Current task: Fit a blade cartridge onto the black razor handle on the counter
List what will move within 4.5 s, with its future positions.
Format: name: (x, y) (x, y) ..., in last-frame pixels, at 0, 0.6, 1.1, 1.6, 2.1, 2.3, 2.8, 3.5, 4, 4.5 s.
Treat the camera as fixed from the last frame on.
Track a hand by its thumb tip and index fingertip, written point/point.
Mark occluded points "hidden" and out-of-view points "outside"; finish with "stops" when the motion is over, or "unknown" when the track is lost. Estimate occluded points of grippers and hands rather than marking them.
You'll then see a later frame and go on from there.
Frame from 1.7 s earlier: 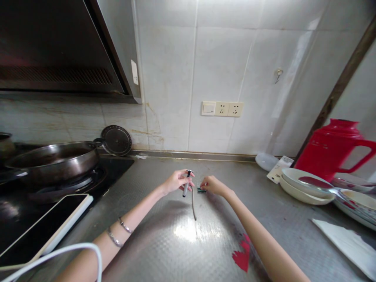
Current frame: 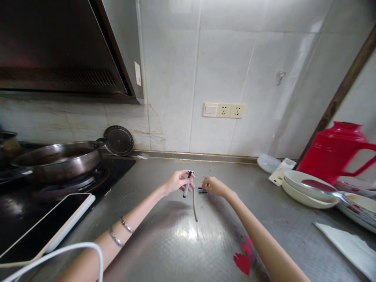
black and grey razor handle: (187, 185) (185, 181) (186, 181) (184, 179) (184, 178) (183, 177) (184, 177) (188, 178) (188, 179) (189, 181)
black and green blade cartridge: (201, 188) (198, 172) (195, 173) (193, 170) (192, 169) (194, 167) (194, 162) (190, 166) stops
left hand: (194, 180)/(194, 178) (192, 174)/(191, 173) (192, 174)/(190, 173) (190, 171)/(187, 171) (188, 170)/(187, 169) (188, 169)/(188, 167) (191, 175)/(185, 176) (196, 179)/(187, 180) (196, 178)/(186, 180) (197, 179)/(191, 187)
right hand: (205, 188)/(203, 190) (202, 173)/(200, 175) (198, 172)/(195, 175) (199, 172)/(195, 170) (197, 171)/(194, 169) (200, 169)/(197, 167) (199, 165)/(197, 162) (196, 169)/(192, 166) stops

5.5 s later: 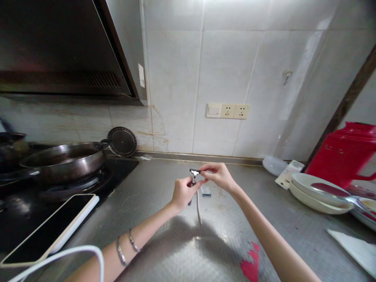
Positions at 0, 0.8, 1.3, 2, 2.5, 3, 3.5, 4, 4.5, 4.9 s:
black and grey razor handle: (193, 184) (192, 184) (190, 183) (188, 180) (190, 183) (186, 183) (193, 196) (191, 198) stops
black and green blade cartridge: (195, 170) (195, 170) (193, 169) (189, 164) (187, 165) (186, 165) (189, 184) stops
left hand: (202, 182)/(195, 191) (203, 181)/(195, 191) (199, 178)/(191, 190) (194, 169)/(196, 174) (193, 168)/(198, 172) (190, 169)/(195, 174) (181, 171)/(180, 177) (179, 168)/(180, 175) (182, 181)/(183, 183) (185, 183)/(185, 185)
right hand: (201, 173)/(198, 173) (203, 174)/(199, 172) (200, 174)/(198, 173) (207, 164)/(202, 164) (202, 177)/(203, 182) (187, 188)/(188, 195) (194, 199)/(197, 204) (194, 201)/(195, 207) (204, 181)/(205, 187) (209, 174)/(208, 180)

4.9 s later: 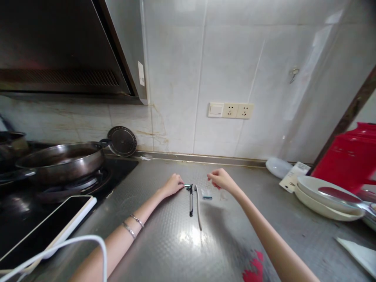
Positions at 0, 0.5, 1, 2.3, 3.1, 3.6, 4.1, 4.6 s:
black and green blade cartridge: (187, 185) (188, 185) (192, 179) (207, 191) stops
left hand: (185, 185)/(185, 187) (184, 186)/(182, 188) (190, 181)/(189, 181) (195, 185)/(193, 181) (194, 182)/(191, 181) (184, 180)/(184, 183) (171, 186)/(171, 190) (175, 186)/(175, 191)
right hand: (209, 177)/(209, 182) (208, 177)/(209, 183) (204, 180)/(201, 178) (212, 193)/(211, 191) (210, 189)/(210, 190) (195, 194)/(199, 202) (192, 203)/(192, 201) (194, 198)/(195, 197)

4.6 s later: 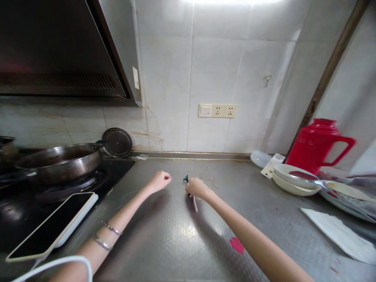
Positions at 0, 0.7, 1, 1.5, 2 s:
black and grey razor handle: (189, 188) (233, 192) (235, 192) (242, 196) (242, 196)
black and green blade cartridge: (186, 178) (227, 181) stops
off-white toothbrush: (194, 200) (194, 200) (194, 195) (219, 186) (241, 188)
left hand: (172, 178)/(172, 183) (196, 196)/(190, 200) (194, 197)/(192, 198) (219, 193)/(216, 196) (211, 188)/(208, 182)
right hand: (189, 188)/(190, 187) (234, 193)/(237, 198) (233, 190)/(237, 196) (219, 182)/(224, 193) (239, 184)/(243, 194)

